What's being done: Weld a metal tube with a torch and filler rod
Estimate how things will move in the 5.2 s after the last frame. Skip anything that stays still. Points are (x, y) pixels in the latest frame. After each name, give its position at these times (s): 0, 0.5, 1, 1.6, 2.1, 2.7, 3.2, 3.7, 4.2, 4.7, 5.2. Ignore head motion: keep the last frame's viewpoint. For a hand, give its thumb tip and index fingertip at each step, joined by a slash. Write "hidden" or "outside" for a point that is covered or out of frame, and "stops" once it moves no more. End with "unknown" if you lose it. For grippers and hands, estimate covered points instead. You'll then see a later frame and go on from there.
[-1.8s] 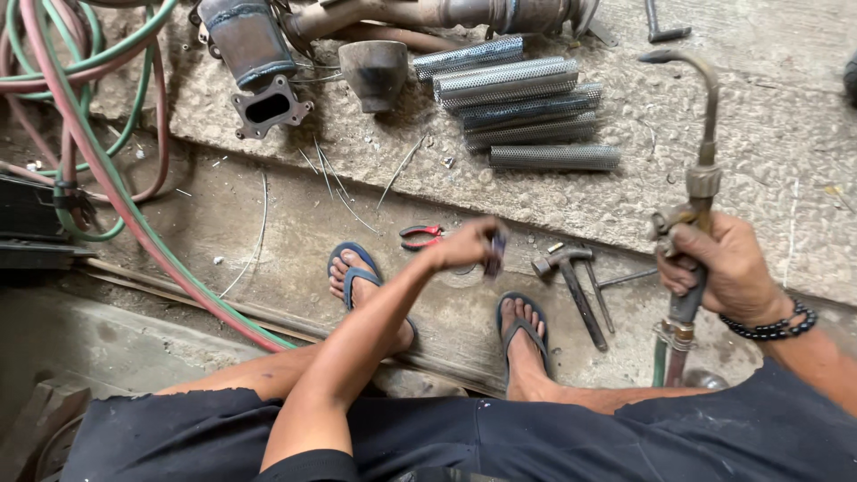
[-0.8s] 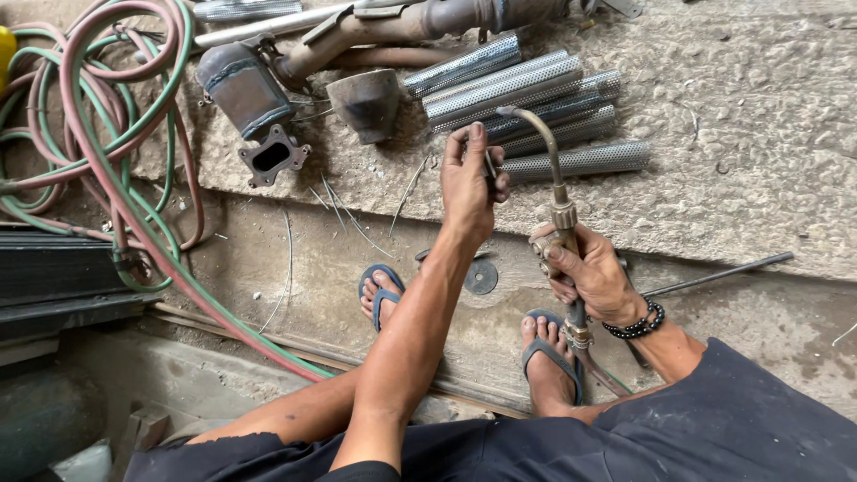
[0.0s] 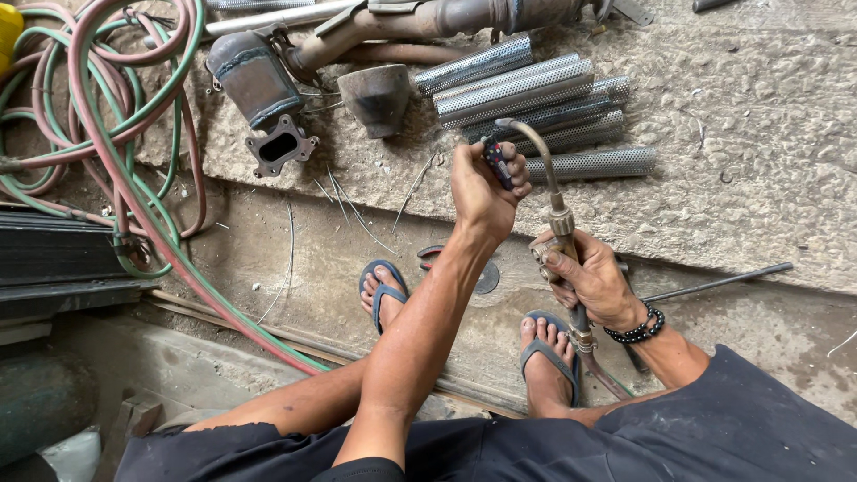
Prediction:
brass gas welding torch: (565, 246) (557, 251) (569, 242) (607, 220) (641, 199) (605, 181) (608, 176) (599, 173) (591, 175) stops
small purple lighter: (497, 162) (492, 162) (479, 265) (470, 336) stops
thin filler rod: (345, 195) (345, 195) (345, 195) (345, 195) (333, 199) (397, 124) (479, 92) (476, 105) stops
left hand: (478, 142)/(510, 154) (468, 135)/(506, 151) (509, 277)/(502, 294) (340, 225)/(335, 228) (339, 226)/(330, 232) (365, 145)/(366, 130) (457, 97)/(463, 89) (460, 102)/(466, 100) (452, 106)/(458, 103) stops
right hand: (548, 253)/(540, 242) (540, 258)/(533, 248) (559, 247)/(548, 240) (594, 253)/(589, 237) (624, 228)/(620, 213) (608, 180)/(584, 211) (610, 175)/(593, 203) (602, 169)/(590, 199) (591, 169)/(583, 202) stops

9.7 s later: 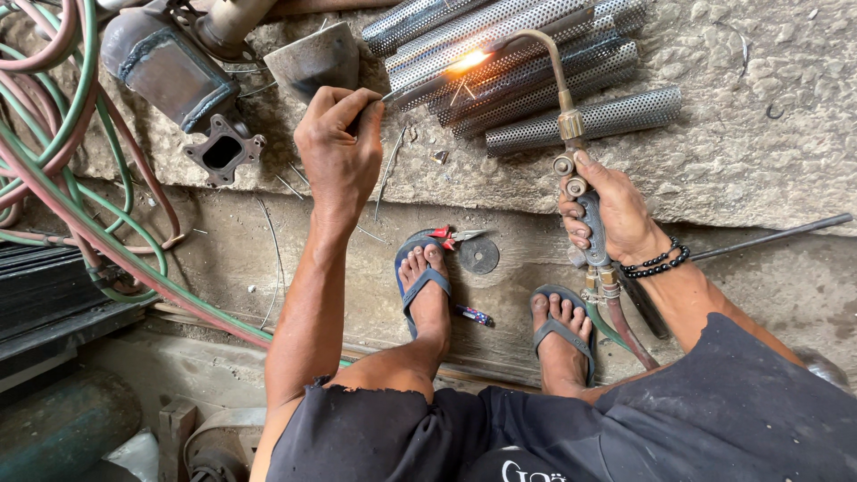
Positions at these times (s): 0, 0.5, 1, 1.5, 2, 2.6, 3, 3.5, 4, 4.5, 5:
brass gas welding torch: (573, 158) (578, 157) (802, 149) (837, 158) (669, 167) (562, 162) (553, 166) (551, 165) (549, 170) (530, 172) (526, 173)
thin filler rod: (415, 86) (406, 90) (374, 167) (367, 158) (355, 146) (362, 115) (335, 125) (348, 125) (361, 122) stops
left hand: (379, 100)/(381, 95) (359, 107)/(370, 100) (349, 200)/(345, 189) (346, 197)/(341, 188) (331, 189)/(327, 180) (322, 153)/(323, 145) (304, 161)/(301, 155) (313, 164)/(310, 158) (323, 157)/(324, 152) (340, 141)/(343, 138) (339, 144)/(341, 140)
right hand: (581, 153)/(573, 193) (586, 153)/(576, 189) (802, 160)/(776, 188) (845, 175)/(790, 202) (676, 177)/(656, 208) (562, 153)/(559, 194) (551, 151)/(547, 198) (549, 155)/(545, 198) (548, 155)/(545, 202) (527, 159)/(524, 196) (523, 163)/(520, 199)

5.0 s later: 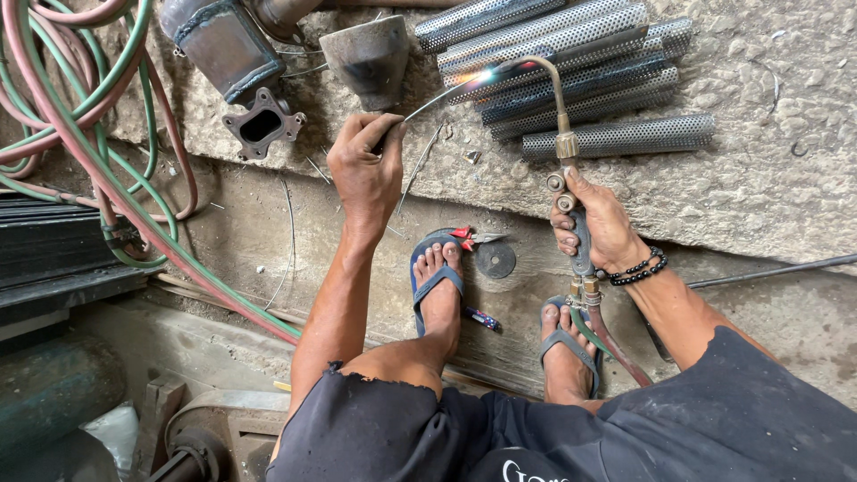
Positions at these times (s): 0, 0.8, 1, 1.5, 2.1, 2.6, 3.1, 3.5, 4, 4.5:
brass gas welding torch: (569, 175) (569, 176) (567, 176) (567, 177) (692, 161) (683, 169) (672, 167) stops
thin filler rod: (430, 103) (430, 105) (430, 105) (428, 104) (458, 84) (531, 61) (537, 62) stops
left hand: (400, 122)/(403, 118) (401, 122)/(404, 118) (401, 123)/(404, 119) (398, 123)/(402, 120) (429, 97)/(435, 92) (515, 70)/(515, 67) stops
right hand: (568, 165)/(559, 200) (566, 164)/(559, 201) (564, 165)/(560, 204) (566, 161)/(561, 201) (698, 151)/(658, 201) (674, 168)/(655, 186) (661, 165)/(649, 199) stops

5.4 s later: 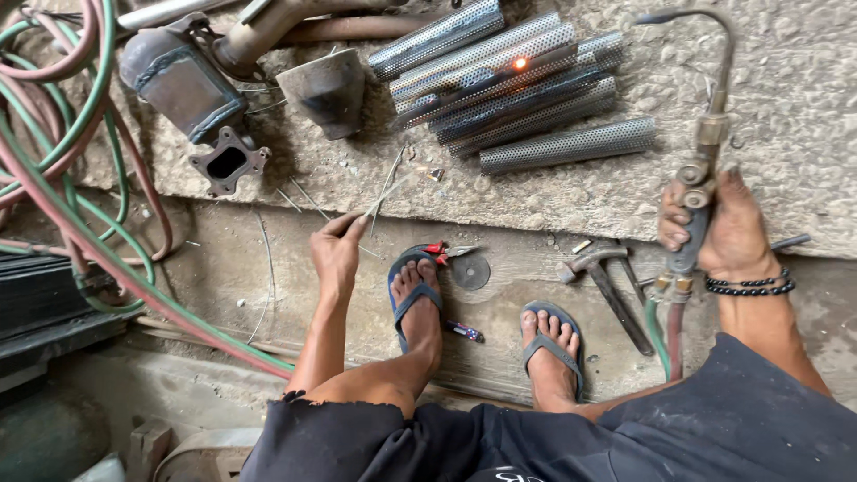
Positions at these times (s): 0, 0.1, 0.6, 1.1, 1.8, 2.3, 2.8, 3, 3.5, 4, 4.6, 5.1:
brass gas welding torch: (703, 166) (736, 163) (795, 184) stops
thin filler rod: (387, 193) (368, 184) stops
red-handled pliers: (442, 254) (442, 254) (442, 254) (434, 251) (371, 180) (382, 168) (387, 165) (383, 218) (457, 258) (441, 256) (438, 251) (436, 251)
metal hammer: (605, 287) (605, 287) (605, 287) (593, 289) (590, 304) (591, 305) (599, 305) (625, 303) (691, 265) (698, 234) (675, 232) (675, 245)
perforated metal tube: (487, 83) (487, 83) (487, 83) (487, 83) (487, 83) (487, 83) (488, 83) (492, 118) (555, 208) (540, 206) stops
left hand: (366, 218)/(364, 212) (349, 216)/(344, 210) (434, 263)/(430, 261) (431, 270)/(429, 254) (370, 217)/(385, 188) (377, 192)/(375, 188) (392, 173)/(382, 153) (383, 225)/(380, 221) (456, 262)/(444, 258) (442, 259)/(428, 255) (437, 254)/(426, 249) (429, 261)/(426, 253)
right hand: (727, 173)/(699, 202) (738, 165)/(715, 194) (777, 205)/(788, 202) (597, 299)/(628, 291) (595, 305)/(599, 296) (591, 308)/(611, 282) (590, 310)/(590, 318) (609, 318)/(616, 324) (678, 274)/(680, 263) (672, 244)/(676, 260) (639, 236)/(655, 258) (645, 259)/(658, 268)

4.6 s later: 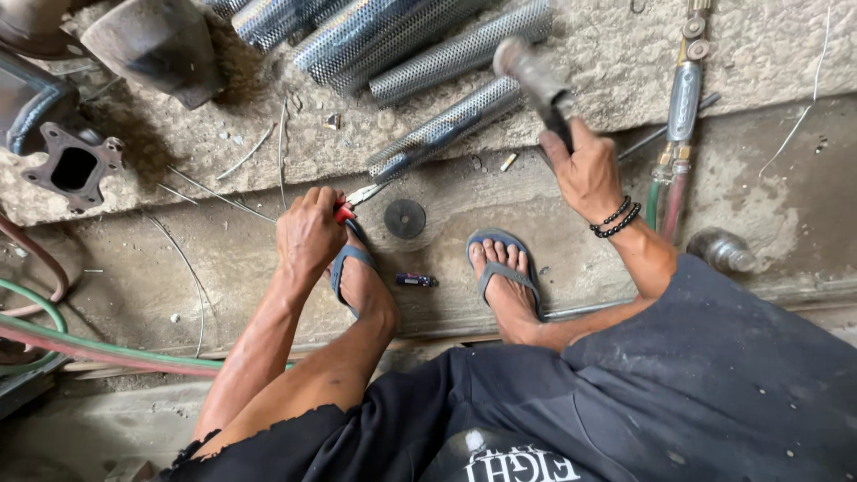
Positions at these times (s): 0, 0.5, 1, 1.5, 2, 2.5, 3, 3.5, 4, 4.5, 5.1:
red-handled pliers: (347, 205) (345, 206) (342, 201) (342, 201) (338, 199) (335, 198) (332, 198) (364, 172) (365, 172) (367, 172) (312, 178)
metal hammer: (549, 111) (564, 127) (565, 108) (551, 94) (553, 92) (562, 83) (541, 95) (480, 152) (428, 166) (442, 158) (525, 185)
perforated metal tube: (446, 130) (442, 125) (439, 122) (439, 122) (434, 120) (432, 118) (432, 121) (474, 102) (474, 98) (473, 97) (433, 61)
left hand: (346, 209)/(332, 206) (339, 218)/(333, 210) (333, 212)/(330, 204) (336, 208)/(328, 203) (334, 208)/(325, 200) (330, 207)/(322, 200) (325, 210)/(321, 198) (368, 169)/(357, 170) (353, 167)/(354, 167) (363, 170)/(357, 168) (315, 184)/(306, 184)
right hand: (542, 132)/(564, 153) (556, 156)/(572, 163) (560, 136)/(578, 150) (547, 120)/(565, 143) (550, 116)/(575, 137) (563, 104)/(579, 134) (538, 125)/(576, 144) (489, 178)/(524, 182) (445, 185)/(476, 174) (456, 182)/(492, 174) (534, 207)/(528, 234)

